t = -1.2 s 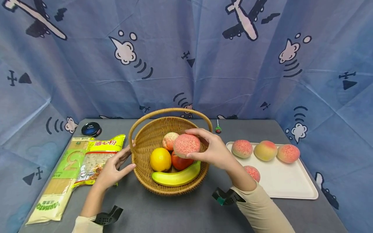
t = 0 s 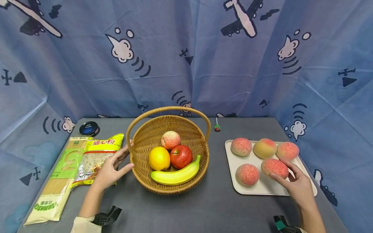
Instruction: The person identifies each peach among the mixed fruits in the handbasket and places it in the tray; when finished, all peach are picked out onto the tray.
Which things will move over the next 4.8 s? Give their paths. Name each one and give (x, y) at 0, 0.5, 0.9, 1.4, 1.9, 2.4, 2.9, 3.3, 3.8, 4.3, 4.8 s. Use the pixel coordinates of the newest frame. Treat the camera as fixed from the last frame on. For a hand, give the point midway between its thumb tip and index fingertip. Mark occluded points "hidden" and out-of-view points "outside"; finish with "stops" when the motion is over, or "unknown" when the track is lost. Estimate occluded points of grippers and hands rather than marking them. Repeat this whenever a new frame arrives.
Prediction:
right hand: (281, 164) (280, 170) (280, 169) (282, 167) (273, 159) (231, 152) (186, 133) (176, 125) (176, 130) (176, 134) (173, 138)

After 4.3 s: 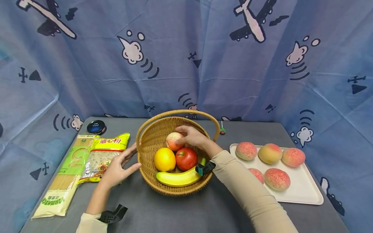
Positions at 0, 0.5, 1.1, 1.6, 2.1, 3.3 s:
pink and cream peach: (175, 141) (171, 142) (172, 142) (173, 133) (174, 137) (299, 170)
right hand: (181, 135) (179, 139) (178, 140) (177, 131) (178, 135) (304, 165)

